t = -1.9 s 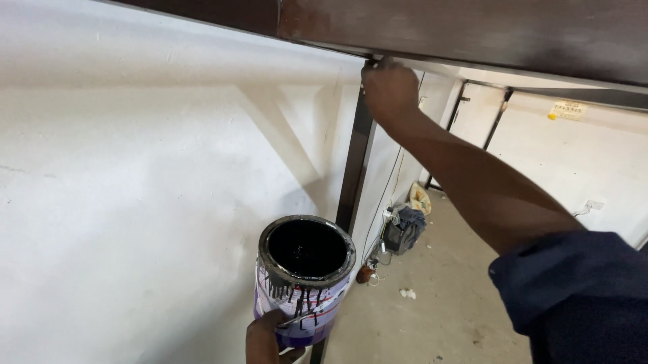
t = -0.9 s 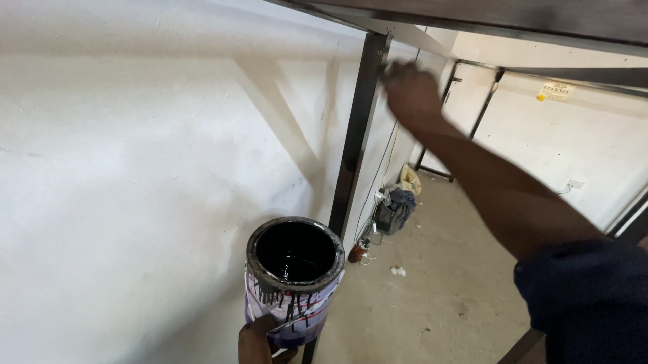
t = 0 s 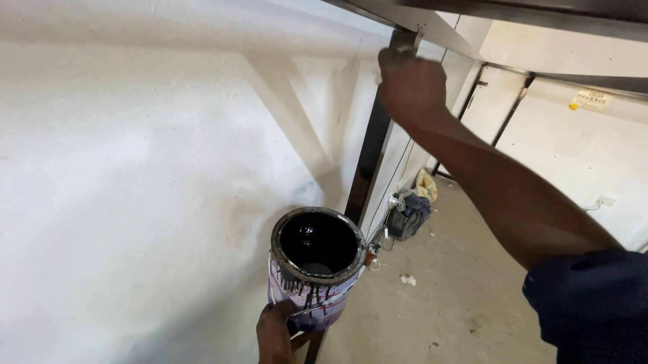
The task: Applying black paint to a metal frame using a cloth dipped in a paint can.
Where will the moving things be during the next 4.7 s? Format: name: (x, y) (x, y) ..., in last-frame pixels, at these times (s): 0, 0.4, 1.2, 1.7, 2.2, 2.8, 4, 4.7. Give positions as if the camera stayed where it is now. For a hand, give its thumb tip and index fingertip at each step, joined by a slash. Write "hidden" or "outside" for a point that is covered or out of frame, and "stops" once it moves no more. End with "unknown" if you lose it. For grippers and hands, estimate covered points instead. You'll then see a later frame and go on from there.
open purple-and-white can of black paint: (315, 267) (306, 270) (303, 282) (295, 277) (293, 285) (296, 277) (289, 275) (270, 324)
paint-stained white cloth: (397, 55) (336, 204) (349, 223) (372, 151) (344, 162) (415, 44) (344, 118) (311, 227)
left hand: (287, 307)/(294, 301) (278, 307)/(283, 304) (277, 323)/(281, 320) (278, 319)/(280, 312) (277, 331)/(278, 324) (273, 328)/(274, 321) (269, 323)/(272, 316) outside/(260, 363)
right hand: (395, 80)/(392, 70) (348, 210)/(341, 202) (353, 224)/(347, 207) (373, 159)/(376, 148) (352, 171)/(347, 155) (409, 57)/(411, 33) (364, 125)/(340, 107) (318, 223)/(318, 224)

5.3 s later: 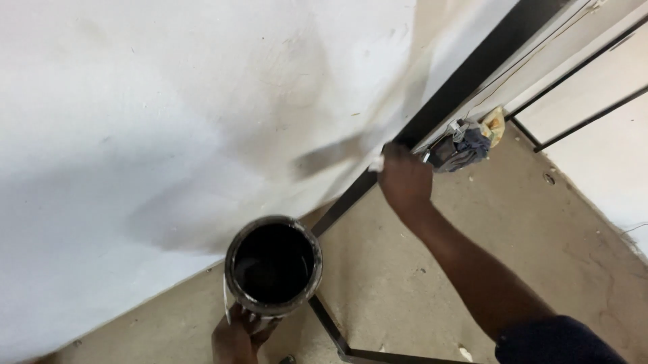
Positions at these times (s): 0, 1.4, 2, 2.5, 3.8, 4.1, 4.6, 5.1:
open purple-and-white can of black paint: (272, 268) (280, 288) (267, 313) stops
paint-stained white cloth: (381, 161) (311, 261) (275, 308) (272, 304) (270, 301) (268, 302) (275, 296) (273, 309)
left hand: (255, 318)/(256, 299) (268, 314)/(261, 308) (233, 298)/(229, 296) (248, 285)/(254, 284) (252, 283)/(255, 279) stops
right hand: (391, 164)/(393, 156) (311, 262)/(314, 256) (275, 307)/(275, 300) (275, 302)/(277, 301) (274, 300)/(275, 298) (275, 301)/(277, 302) (275, 296)/(278, 296) (269, 302)/(274, 306)

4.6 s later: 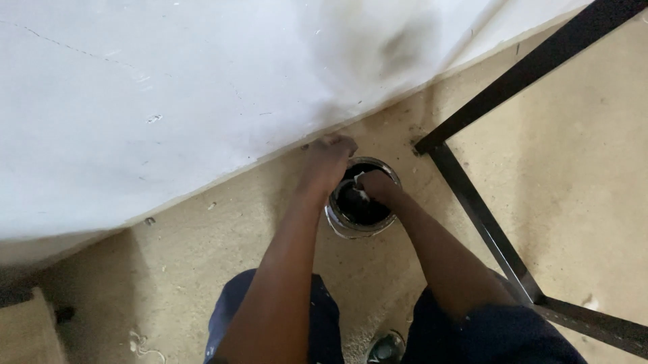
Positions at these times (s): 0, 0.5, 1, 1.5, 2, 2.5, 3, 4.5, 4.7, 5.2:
paint-stained white cloth: (360, 186) (354, 203) (344, 200) (340, 203) (362, 191) (453, 153) (609, 46) hidden outside (451, 159)
left hand: (349, 141)/(347, 141) (353, 141)/(346, 138) (346, 143)/(341, 142) (358, 149)/(348, 146) (361, 152)/(355, 147) (419, 153)/(404, 146) (456, 139)/(440, 132) (545, 91)/(536, 68) (473, 118)/(470, 109) (453, 163)/(433, 158)
right hand: (361, 187)/(364, 188) (351, 193)/(355, 200) (339, 196)/(344, 192) (335, 197)/(340, 203) (358, 189)/(357, 194) (442, 152)/(449, 142) (623, 60)/outside unknown

